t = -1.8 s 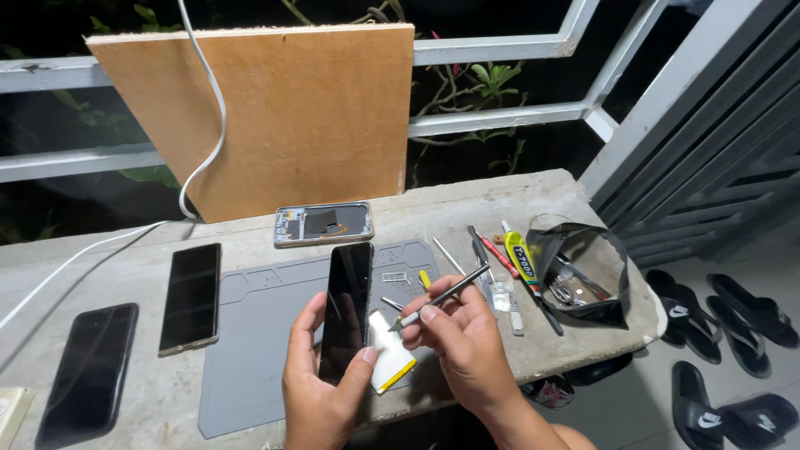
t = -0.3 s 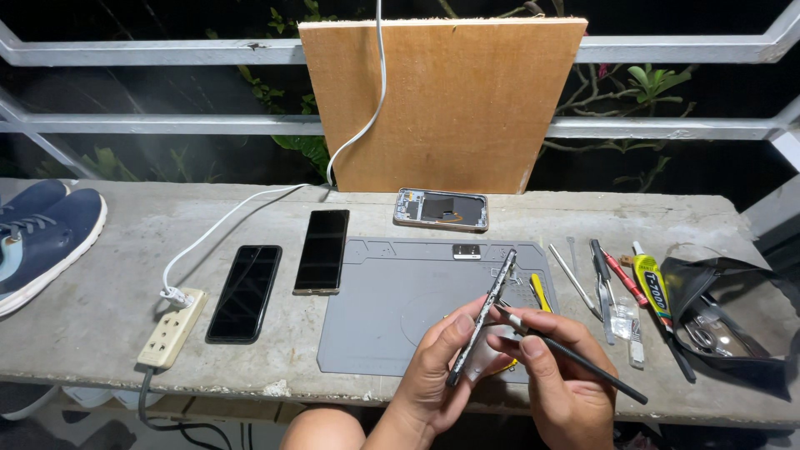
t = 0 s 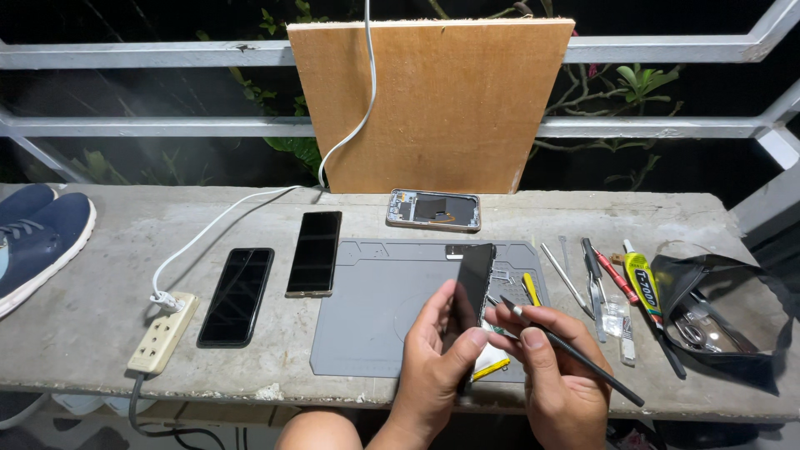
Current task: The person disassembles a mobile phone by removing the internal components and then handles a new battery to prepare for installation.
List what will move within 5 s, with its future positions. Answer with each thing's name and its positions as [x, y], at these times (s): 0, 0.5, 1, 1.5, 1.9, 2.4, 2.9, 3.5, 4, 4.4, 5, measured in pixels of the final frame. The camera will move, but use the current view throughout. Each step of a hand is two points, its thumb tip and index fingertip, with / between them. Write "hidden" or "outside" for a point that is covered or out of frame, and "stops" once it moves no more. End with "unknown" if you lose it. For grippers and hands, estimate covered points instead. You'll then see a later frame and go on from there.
opened smartphone with orange ribbon cable: [471, 306] [487, 315] [466, 355] [470, 352] [488, 326] [442, 339] [441, 337] [465, 346] [472, 334] [459, 332] [465, 336]
black-handled precision knife: [571, 352] [591, 370] [560, 366] [558, 357] [560, 363] [559, 342] [559, 329] [566, 317] stops
clear plastic battery film: hidden hidden hidden hidden hidden [466, 329] [473, 333] [487, 344] [481, 360] [474, 348] [475, 343]
left hand: [478, 332]/[452, 284] [515, 353]/[446, 285] [424, 312]/[447, 280] [430, 304]/[439, 280] [465, 318]/[451, 282] [404, 297]/[465, 290] [404, 293]/[464, 300] [464, 329]/[485, 308] [475, 352]/[484, 299] [456, 342]/[481, 309] [464, 355]/[476, 298]
right hand: [531, 332]/[524, 312] [520, 321]/[541, 308] [494, 341]/[506, 327] [498, 335]/[513, 319] [519, 326]/[533, 317] [493, 367]/[487, 340] [580, 323]/[560, 293] [499, 325]/[494, 317] [492, 338]/[498, 344] [479, 347]/[492, 353] [487, 341]/[482, 343]

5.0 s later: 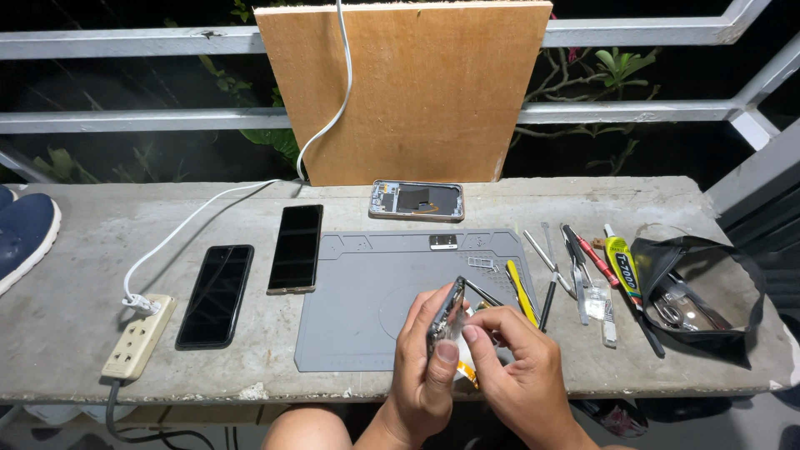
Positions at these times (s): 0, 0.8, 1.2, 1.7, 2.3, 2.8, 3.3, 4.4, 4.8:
opened smartphone with orange ribbon cable: [448, 325] [438, 325] [433, 323] [409, 318] [409, 319] [407, 320] [414, 319] [396, 318] [393, 318]
left hand: [447, 345]/[458, 287] [430, 330]/[455, 289] [419, 325]/[449, 285] [388, 310]/[420, 271] [389, 319]/[413, 272] [387, 321]/[409, 271] [399, 326]/[420, 275] [366, 320]/[392, 273] [361, 317]/[390, 269]
right hand: [471, 329]/[466, 331] [474, 331]/[465, 331] [474, 333]/[468, 333] [481, 331]/[466, 334] [444, 351]/[470, 301] [445, 353]/[456, 354] [444, 348]/[446, 341] [448, 340]/[452, 353] [452, 337]/[445, 319]

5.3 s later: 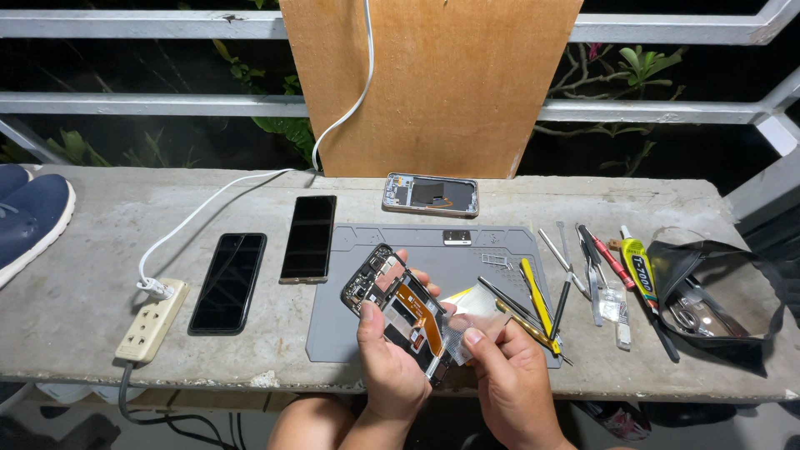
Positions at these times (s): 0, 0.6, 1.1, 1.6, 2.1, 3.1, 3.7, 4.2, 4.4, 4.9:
opened smartphone with orange ribbon cable: [400, 312] [397, 310] [395, 309] [371, 299] [381, 309] [389, 320] stops
clear plastic battery film: [475, 333] [476, 328] [482, 318] [506, 321] [502, 282] [468, 315] [463, 290] [453, 294] [454, 294] [448, 300]
left hand: [365, 304]/[401, 258] [357, 295]/[399, 255] [350, 291]/[391, 248] [324, 281]/[360, 245] [377, 276]/[396, 269] [455, 310]/[469, 276] [457, 305]/[442, 275] [460, 306]/[449, 280] [470, 313]/[454, 280] [468, 306]/[469, 298]
right hand: [469, 332]/[472, 345] [468, 333]/[455, 311] [478, 328]/[469, 312] [498, 334]/[493, 347] [496, 309]/[493, 304] [506, 310]/[494, 293] [468, 325]/[484, 295] [476, 317]/[480, 296] [481, 316]/[484, 299] [488, 316]/[485, 306]

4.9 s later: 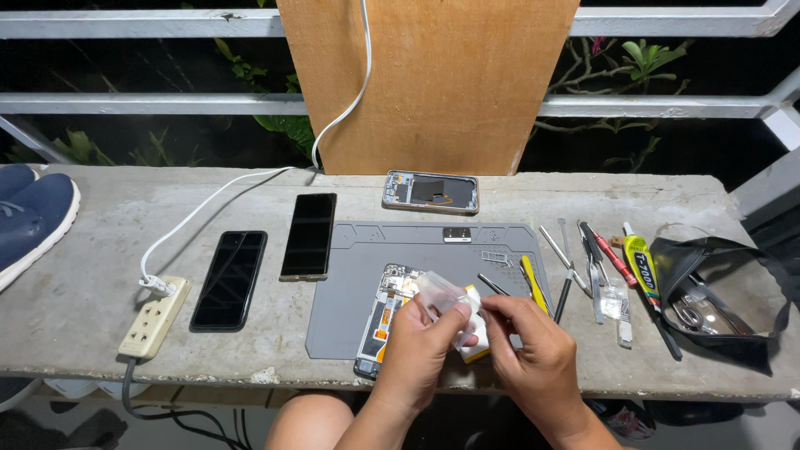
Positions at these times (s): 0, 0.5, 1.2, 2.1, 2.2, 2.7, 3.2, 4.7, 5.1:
clear plastic battery film: [448, 299] [449, 301] [463, 312] [465, 304] [463, 303] [466, 312] [468, 320] [471, 318] [459, 314]
left hand: [467, 305]/[468, 297] [461, 315]/[464, 317] [464, 322]/[459, 343] [460, 310]/[444, 344] [463, 308]/[445, 343] [469, 306]/[465, 328] [478, 313]/[474, 328] [471, 314]/[472, 324] [470, 309]/[471, 319]
right hand: [487, 315]/[484, 305] [479, 315]/[474, 300] [479, 315]/[481, 309] [486, 315]/[481, 302] [482, 317]/[478, 306] [480, 312]/[481, 303] [492, 308]/[490, 305] [491, 314]/[489, 314] [506, 313]/[508, 316]

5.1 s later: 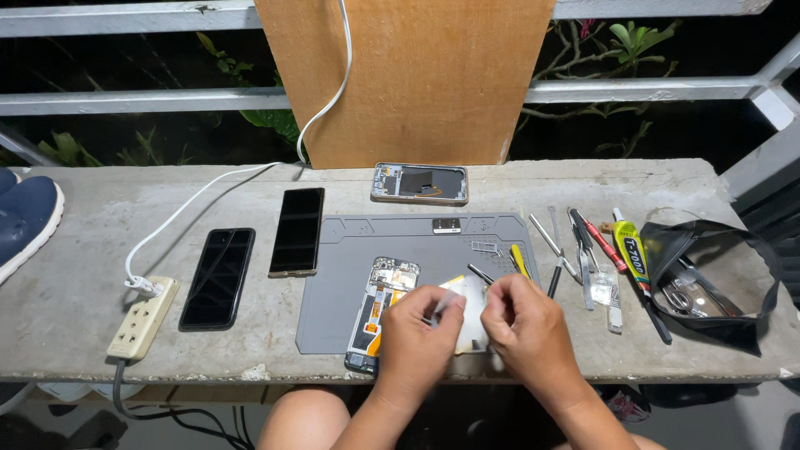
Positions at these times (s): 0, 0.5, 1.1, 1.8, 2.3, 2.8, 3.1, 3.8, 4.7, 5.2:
clear plastic battery film: [448, 306] [465, 307] [455, 310] [462, 309] [465, 310] [460, 316] stops
left hand: [458, 300]/[460, 311] [466, 312]/[470, 312] [445, 290]/[438, 283] [447, 298]/[448, 282] [440, 299]/[444, 292] [435, 290]/[442, 291] [453, 294]/[443, 287] [445, 301]/[449, 287] [454, 303]/[451, 304] [429, 308]/[454, 301]
right hand: [495, 304]/[497, 307] [476, 300]/[483, 277] [478, 310]/[472, 287] [488, 300]/[478, 280] [487, 300]/[483, 288] [487, 295]/[483, 303] stops

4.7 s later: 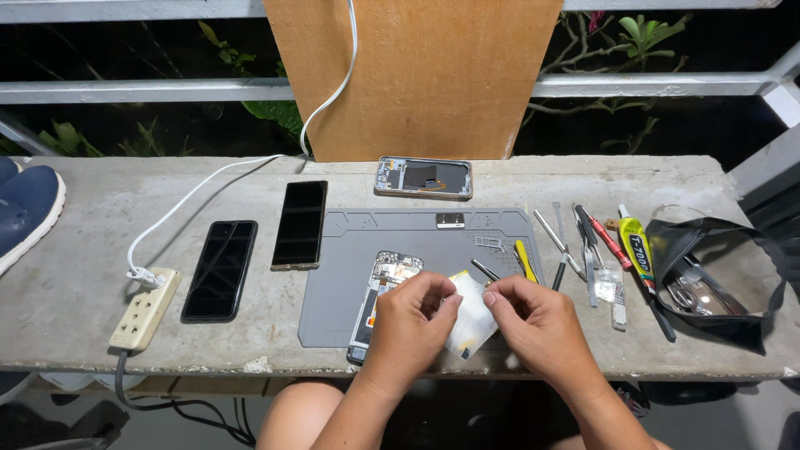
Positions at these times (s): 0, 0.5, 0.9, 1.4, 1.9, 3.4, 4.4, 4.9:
clear plastic battery film: [469, 318] [465, 317] [434, 281] [410, 266] [392, 253] [423, 277] [422, 276] [433, 284]
white battery with yellow edges: [469, 311] [469, 311] [469, 311] [458, 306] [450, 308] [499, 286] [466, 314] [457, 352]
left hand: [457, 298]/[454, 299] [431, 303]/[457, 296] [434, 294]/[428, 263] [411, 281]/[401, 252] [401, 269]/[381, 244] [430, 286]/[421, 254] [422, 290]/[407, 230] [430, 286]/[423, 269]
right hand: [489, 297]/[483, 301] [490, 294]/[483, 297] [497, 286]/[486, 270] [452, 341]/[487, 311] [463, 327]/[478, 290] [507, 292]/[528, 243] [486, 351]/[465, 290] [465, 344]/[455, 312]

